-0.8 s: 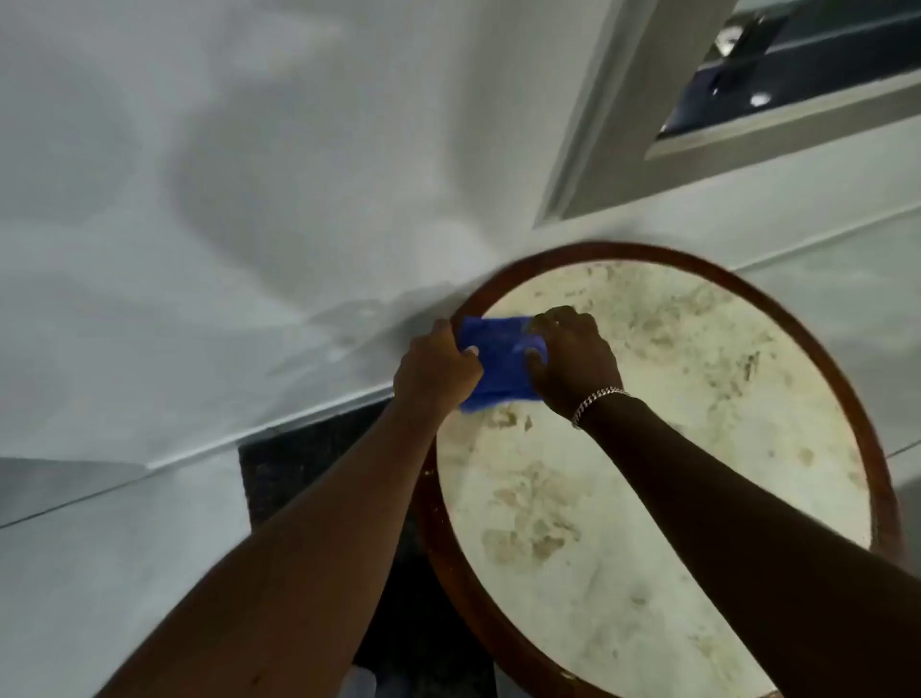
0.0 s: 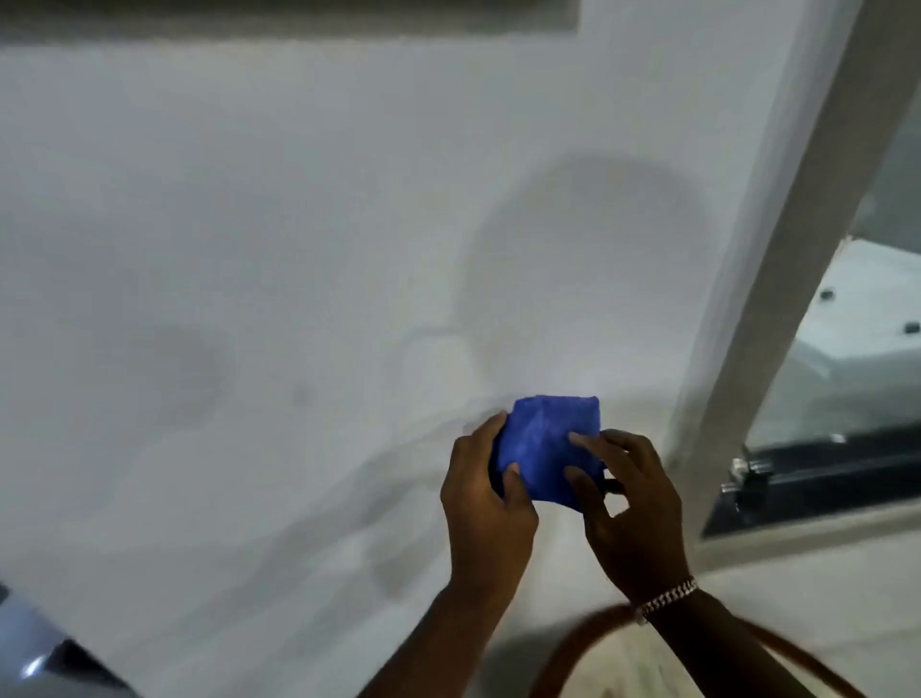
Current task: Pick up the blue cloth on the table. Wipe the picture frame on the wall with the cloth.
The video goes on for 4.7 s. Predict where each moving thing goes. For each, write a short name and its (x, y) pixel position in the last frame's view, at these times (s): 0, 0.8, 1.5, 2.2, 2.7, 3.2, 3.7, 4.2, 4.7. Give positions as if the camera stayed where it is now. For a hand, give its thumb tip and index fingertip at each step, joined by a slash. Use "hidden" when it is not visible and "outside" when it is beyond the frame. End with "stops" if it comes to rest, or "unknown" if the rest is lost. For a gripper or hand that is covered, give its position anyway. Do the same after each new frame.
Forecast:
blue cloth: (550, 449) outside outside outside outside outside outside outside outside
left hand: (507, 461)/(499, 411) outside outside outside outside outside outside outside outside
right hand: (573, 464)/(578, 435) outside outside outside outside outside outside outside outside

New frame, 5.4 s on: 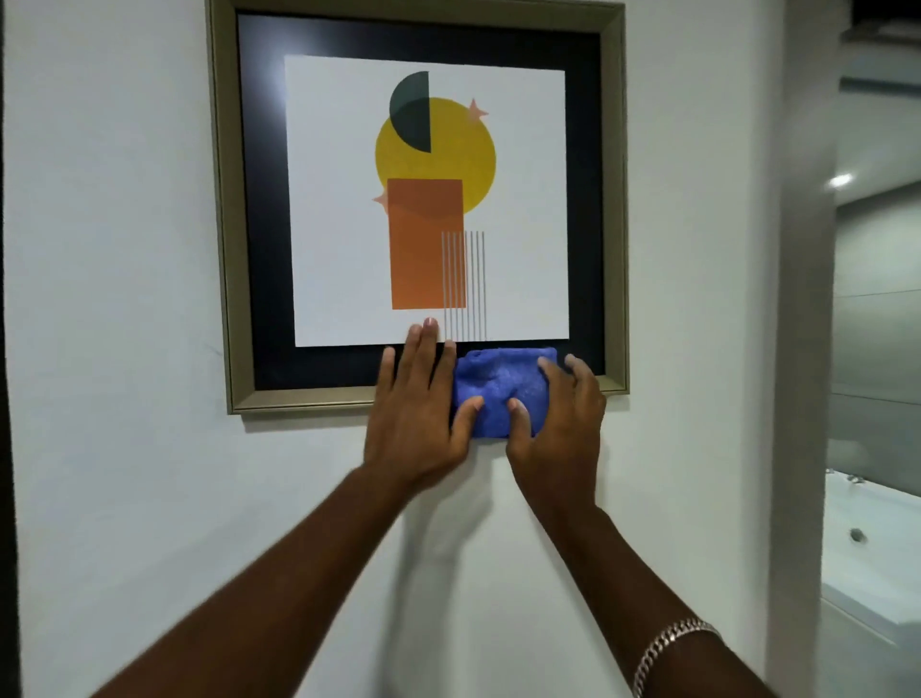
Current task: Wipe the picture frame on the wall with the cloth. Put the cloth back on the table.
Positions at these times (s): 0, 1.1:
blue cloth: (505, 391) outside
left hand: (472, 395)/(447, 344) outside
right hand: (519, 400)/(541, 367) outside

